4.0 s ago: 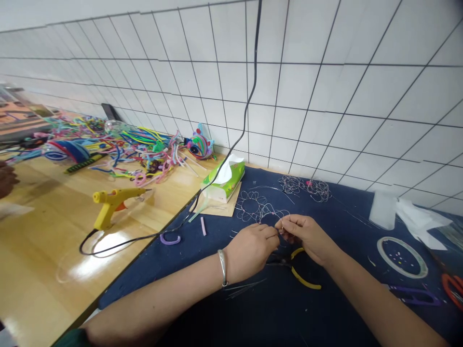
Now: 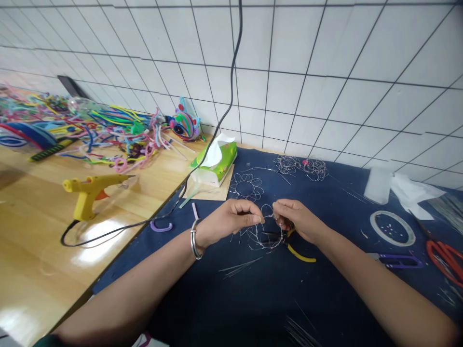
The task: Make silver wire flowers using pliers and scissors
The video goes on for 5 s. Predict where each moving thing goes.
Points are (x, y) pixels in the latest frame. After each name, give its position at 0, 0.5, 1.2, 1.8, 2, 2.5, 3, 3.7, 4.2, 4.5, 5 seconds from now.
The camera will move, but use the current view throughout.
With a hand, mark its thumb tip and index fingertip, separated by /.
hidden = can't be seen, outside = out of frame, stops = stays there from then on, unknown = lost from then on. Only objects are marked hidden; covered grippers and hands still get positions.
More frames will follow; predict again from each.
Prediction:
silver wire flower with ring center: (270, 229) (267, 217) (262, 195) (262, 195) (264, 196) (267, 203) (263, 192) (267, 195) (268, 195) (265, 200) (270, 200)
left hand: (262, 217)/(263, 221) (256, 206)/(258, 209) (247, 192)/(251, 195) (249, 194)/(252, 196) (250, 195)/(253, 198) (253, 198)/(256, 202) (247, 193)/(251, 195) (253, 202)/(259, 203) (250, 200)/(253, 203) (254, 202)/(254, 208) (259, 206)/(257, 209)
right hand: (276, 206)/(280, 219) (285, 196)/(285, 208) (280, 200)/(276, 204) (277, 202)/(278, 199) (281, 200)/(281, 197) (288, 195)/(287, 201) (279, 201)/(281, 207) (279, 203)/(281, 197) (284, 200)/(284, 193) (281, 204)/(279, 197) (285, 202)/(282, 194)

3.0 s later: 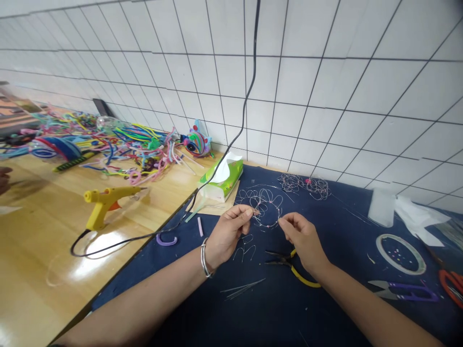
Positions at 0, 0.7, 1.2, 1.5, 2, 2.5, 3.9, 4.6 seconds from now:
silver wire flower with ring center: (268, 211) (271, 214) (273, 213) (269, 218) (274, 218) (272, 218) (273, 227) (268, 228)
left hand: (253, 211)/(256, 213) (258, 220)/(263, 221) (255, 219)/(257, 221) (259, 220)/(258, 226) (263, 224)/(261, 227) (262, 222)/(259, 226) (265, 231)/(267, 234) (258, 221)/(260, 222)
right hand: (283, 220)/(285, 227) (283, 222)/(285, 216) (287, 219)/(287, 212) (284, 223)/(282, 216) (288, 221)/(286, 213) (286, 223)/(283, 214) (287, 225)/(282, 219) (281, 229)/(276, 221)

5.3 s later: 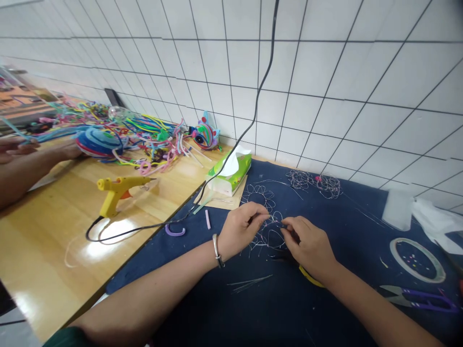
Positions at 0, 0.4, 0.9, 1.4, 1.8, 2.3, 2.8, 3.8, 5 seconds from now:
right hand: (287, 230)/(283, 224) (287, 231)/(283, 224) (285, 235)/(278, 215) (284, 239)/(277, 220) (284, 236)/(282, 213) (281, 234)/(282, 223) (286, 231)/(282, 228) stops

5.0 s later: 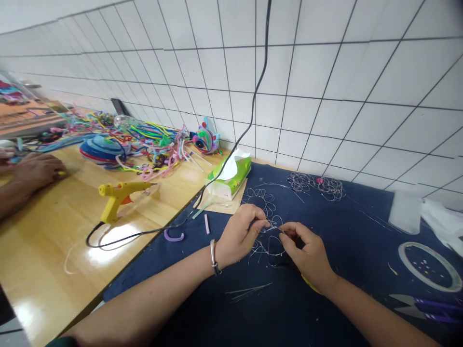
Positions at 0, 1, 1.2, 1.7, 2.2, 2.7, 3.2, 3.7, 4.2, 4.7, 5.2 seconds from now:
left hand: (263, 221)/(267, 223) (265, 223)/(269, 225) (266, 224)/(270, 225) (267, 225)/(270, 230) (264, 221)/(266, 224) (266, 222)/(267, 225) (267, 224)/(268, 227) (263, 223)/(267, 223) (266, 222)/(270, 224) (271, 229)/(271, 230) (270, 226)/(270, 229)

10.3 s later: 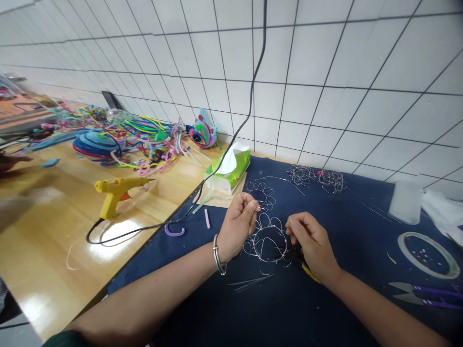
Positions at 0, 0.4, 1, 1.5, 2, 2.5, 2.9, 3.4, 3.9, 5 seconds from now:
silver wire flower with ring center: (268, 242) (264, 239) (264, 237) (264, 239) (272, 233) (276, 229) (274, 231) (273, 234) (272, 235) (277, 234)
left hand: (256, 201)/(256, 206) (252, 197)/(253, 203) (250, 196)/(250, 201) (249, 197)/(250, 200) (257, 207)/(260, 209) (254, 202)/(255, 204) (265, 213)/(268, 215) stops
right hand: (294, 223)/(290, 228) (289, 228)/(282, 225) (281, 235)/(282, 239) (281, 235)/(281, 241) (288, 228)/(287, 236) (290, 227)/(290, 237) (288, 230)/(288, 239) (288, 230)/(287, 240) (287, 231)/(288, 240) (290, 230)/(292, 239)

